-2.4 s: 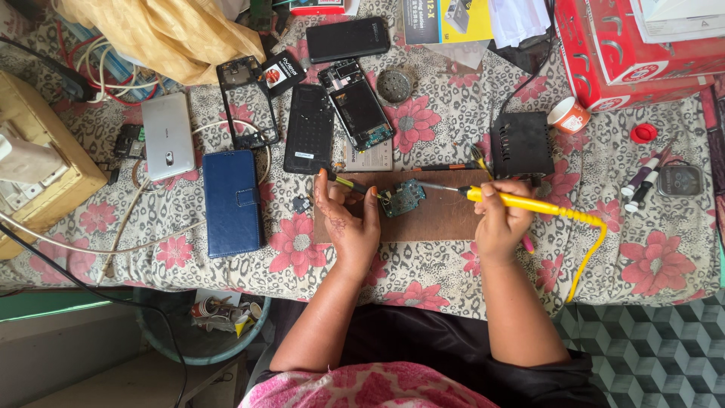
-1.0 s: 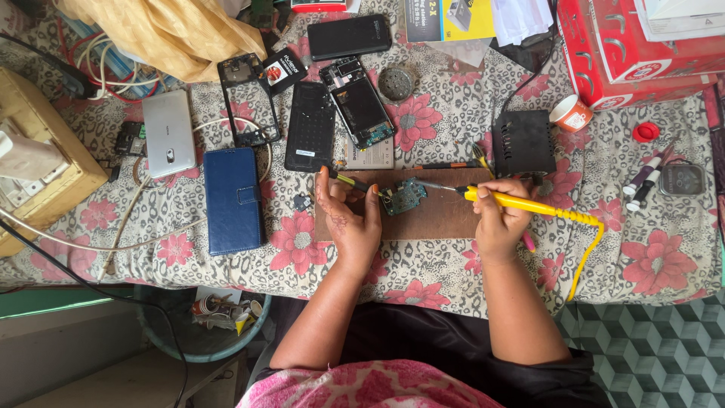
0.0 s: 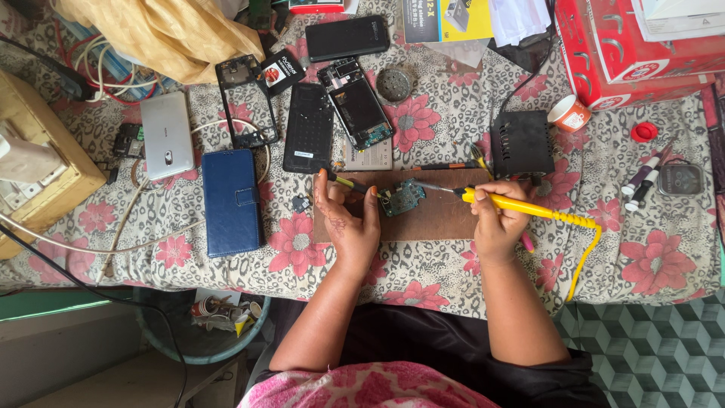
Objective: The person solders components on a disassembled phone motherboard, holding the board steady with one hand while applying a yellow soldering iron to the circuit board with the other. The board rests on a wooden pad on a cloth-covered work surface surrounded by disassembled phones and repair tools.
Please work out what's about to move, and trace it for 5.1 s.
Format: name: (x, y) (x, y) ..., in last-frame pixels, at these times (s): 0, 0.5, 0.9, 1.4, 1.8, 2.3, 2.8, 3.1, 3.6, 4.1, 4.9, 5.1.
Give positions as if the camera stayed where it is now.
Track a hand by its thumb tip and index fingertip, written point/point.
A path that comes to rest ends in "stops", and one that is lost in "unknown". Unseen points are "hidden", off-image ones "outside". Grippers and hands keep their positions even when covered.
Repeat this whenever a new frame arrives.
right hand: (480, 193)/(485, 189) (495, 185)/(500, 184) (491, 185)/(497, 183) (489, 185)/(494, 184) (487, 186)/(491, 185) (482, 194)/(486, 192) (485, 192)/(487, 190) (499, 189)/(501, 187) (493, 188)/(498, 187) (490, 190)/(494, 190) (489, 194)/(492, 192) (497, 191)/(500, 190)

